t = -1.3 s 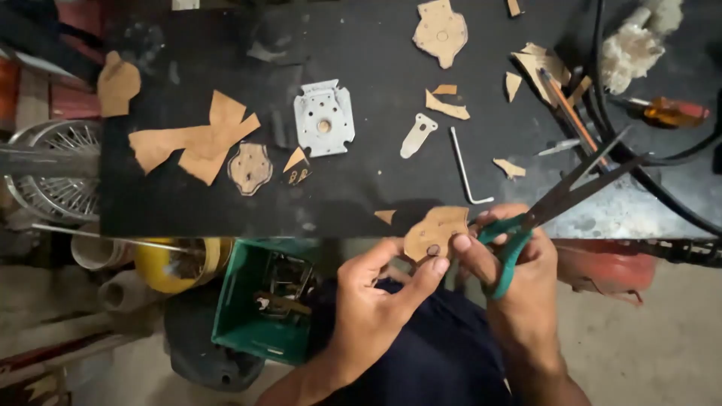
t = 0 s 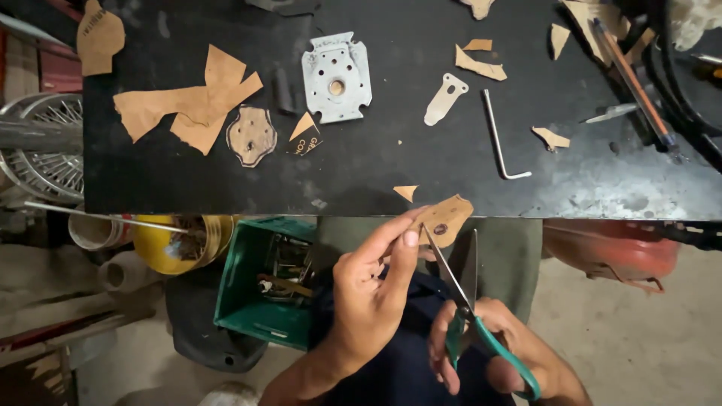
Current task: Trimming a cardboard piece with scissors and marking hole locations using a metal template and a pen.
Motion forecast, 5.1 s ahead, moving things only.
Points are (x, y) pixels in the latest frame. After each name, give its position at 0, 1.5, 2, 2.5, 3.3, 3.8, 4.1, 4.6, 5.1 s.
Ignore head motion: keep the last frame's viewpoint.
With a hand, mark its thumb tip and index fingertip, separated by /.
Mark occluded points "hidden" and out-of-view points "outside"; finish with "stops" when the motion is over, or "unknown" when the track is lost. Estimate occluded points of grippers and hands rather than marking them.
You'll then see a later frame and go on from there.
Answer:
cardboard cutout with hole: (444, 221) (456, 227) (462, 232) (439, 232) (430, 172) stops
green-handled scissors: (467, 310) (463, 300) (465, 296) (593, 249) (489, 219) (424, 150) stops
square metal plate with holes: (336, 79) (336, 79) (336, 79) (336, 79) (336, 79) (336, 79) (342, 83) (350, 137) (420, 262)
orange pen with blue ends: (632, 83) (632, 83) (632, 83) (632, 83) (632, 83) (626, 82) (639, 68) (538, 213) (515, 271)
left hand: (412, 240)/(421, 215) (403, 234)/(437, 212) (424, 242)/(443, 219) (411, 228)/(411, 225) (490, 279)/(483, 217) (419, 191)/(395, 126) (349, 130)/(348, 17) (342, 216)/(373, 44) (376, 352)/(451, 189)
right hand: (513, 374)/(443, 369) (453, 376)/(451, 315) (453, 366)/(449, 304) (539, 292)/(595, 239) (472, 261)/(506, 224) (621, 94)/(642, 72) (655, 72)/(659, 68) (551, 225)/(564, 214) (517, 275)/(540, 280)

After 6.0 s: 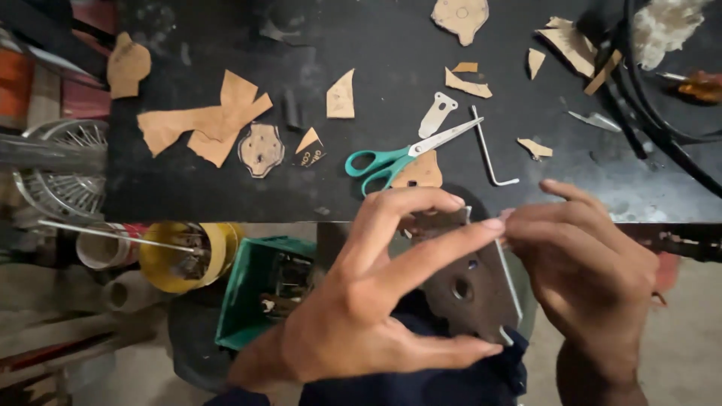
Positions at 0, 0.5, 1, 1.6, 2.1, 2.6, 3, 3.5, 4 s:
cardboard cutout with hole: (420, 173) (420, 173) (420, 173) (420, 173) (415, 166) (410, 161) (413, 159) (409, 160) (410, 168)
green-handled scissors: (410, 152) (410, 152) (410, 152) (383, 110) (393, 98) stops
square metal plate with holes: (472, 276) (473, 273) (339, 95) stops
orange pen with blue ends: hidden hidden (595, 161) (615, 179) (547, 122) (477, 116) (467, 132) (453, 156) (454, 114)
left hand: (494, 347)/(488, 228) (513, 320)/(499, 223) (364, 128)/(332, 47) (375, 143)/(377, 107) (426, 212)/(419, 178) (424, 209)/(415, 177) (423, 210)/(419, 173) (422, 215)/(416, 173) (424, 217)/(413, 181)
right hand: (511, 233)/(507, 241) (523, 217)/(507, 236) (580, 194)/(559, 173) (587, 186)/(606, 161) (496, 154)/(485, 148) (444, 142)/(460, 147) (432, 154)/(444, 157) (443, 164)/(431, 180) (422, 135)/(433, 138)

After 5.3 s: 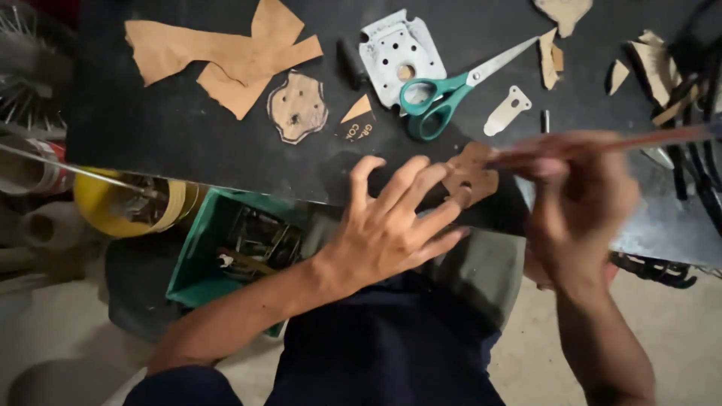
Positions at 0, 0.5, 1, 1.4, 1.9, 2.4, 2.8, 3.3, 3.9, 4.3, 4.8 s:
cardboard cutout with hole: (472, 174) (468, 171) (465, 167) (473, 176) (486, 179) (531, 246) (524, 275) (508, 257) (519, 250) stops
orange pen with blue ends: (609, 147) (557, 143) (540, 166) (654, 150) (653, 281) (608, 266) (574, 248) (507, 278) (515, 277) stops
left hand: (465, 221)/(458, 196) (463, 220)/(450, 196) (459, 218)/(464, 184) (465, 224)/(458, 196) (486, 191)/(481, 155) (522, 247)/(508, 216) (518, 266)/(517, 255) (492, 257)/(493, 242) (497, 261)/(508, 249) (497, 262)/(508, 251) (501, 266)/(510, 252)
right hand: (540, 158)/(536, 150) (502, 151)/(503, 158) (510, 163)/(495, 181) (615, 139)/(593, 142) (649, 285)/(649, 258) (606, 284)/(612, 253) (543, 250)/(539, 225) (506, 288)/(520, 276) (515, 290)/(531, 277) (511, 288)/(531, 280) (519, 287)/(527, 272)

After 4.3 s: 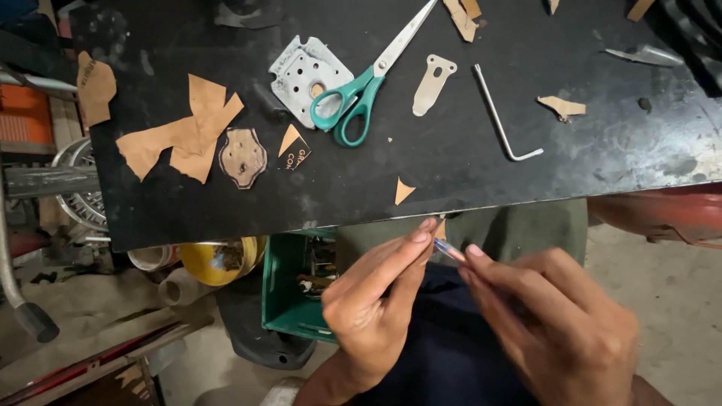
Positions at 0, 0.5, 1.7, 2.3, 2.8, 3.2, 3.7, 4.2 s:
cardboard cutout with hole: (438, 232) (443, 232) (466, 242) (459, 245) (438, 253) (435, 242) (449, 242) (455, 243)
orange pen with blue ends: (460, 258) (462, 259) (479, 254) (492, 279) (641, 262) (559, 315) (469, 276) (471, 275)
left hand: (429, 247)/(427, 235) (435, 250)/(432, 235) (457, 259)/(460, 248) (442, 256)/(442, 239) (424, 250)/(429, 236) (423, 244)/(421, 225) (432, 244)/(434, 237) (445, 254)/(440, 251)
right hand: (461, 269)/(472, 257) (465, 267)/(467, 250) (486, 247)/(499, 275) (468, 298)/(485, 257) (623, 297)/(701, 198) outside/(567, 244) (473, 305)/(478, 273) (465, 293)/(480, 271)

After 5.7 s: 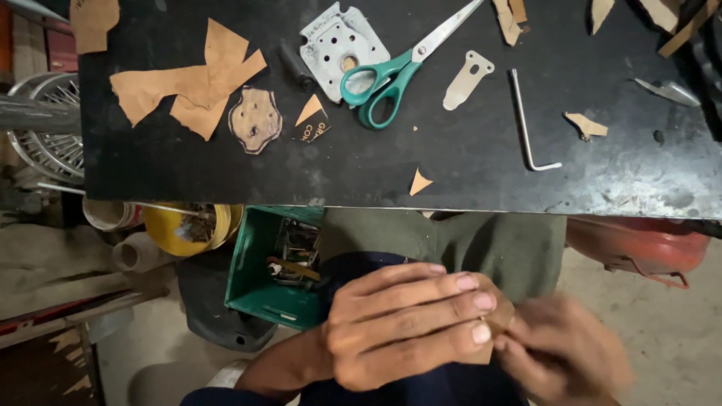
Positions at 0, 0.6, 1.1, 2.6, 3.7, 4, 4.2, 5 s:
cardboard cutout with hole: (490, 321) (483, 309) (466, 243) (469, 251) (478, 270) (480, 261) (535, 226) (430, 228)
orange pen with blue ends: (504, 330) (499, 321) (473, 267) (480, 273) hidden hidden hidden (533, 273)
left hand: (486, 350)/(485, 325) (476, 332)/(478, 313) (462, 260)/(462, 245) (474, 257)/(478, 243) (482, 384)/(487, 295) (286, 191)/(276, 172) (256, 155)/(237, 137) (285, 121)/(288, 122)
right hand: (498, 345)/(474, 324) (491, 337)/(498, 312) (485, 289)/(488, 266) (474, 285)/(489, 279) (476, 301)/(490, 286) (494, 274)/(512, 264) (535, 242)/(542, 250) (540, 279)/(536, 271)

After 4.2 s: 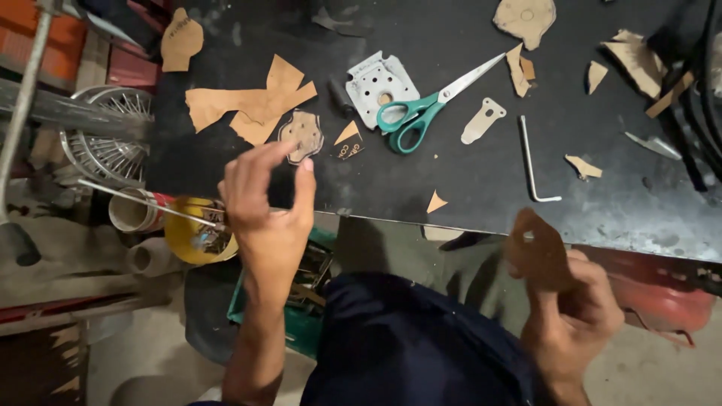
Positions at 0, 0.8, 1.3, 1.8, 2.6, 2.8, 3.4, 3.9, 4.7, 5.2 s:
cardboard cutout with hole: (537, 250) (441, 250) (470, 261) (507, 275) (480, 166) (479, 165) (483, 154) (466, 160) (464, 154) (464, 153)
orange pen with blue ends: hidden (534, 300) (424, 237) (596, 309) (522, 235) (565, 226) (695, 201) (593, 136) (563, 149) (552, 167)
cardboard scrap with black printed patch: (349, 140) (341, 141) (441, 196) (477, 176) hidden hidden hidden hidden hidden hidden
left hand: (305, 164)/(295, 148) (332, 140)/(332, 142) (422, 198)/(416, 176) (455, 180)/(461, 177) (474, 206)/(462, 177) (475, 206)/(470, 181) (461, 171)/(473, 158) (472, 194)/(460, 171) (460, 178)/(457, 167) (459, 181)/(460, 166)
right hand: (536, 264)/(542, 272) (541, 306)/(538, 298) (430, 252)/(434, 248) (530, 290)/(518, 275) (500, 204)/(485, 185) (561, 236)/(559, 199) (702, 160)/outside (520, 156)/(524, 150) (491, 162)/(505, 160) (498, 162)/(490, 166)

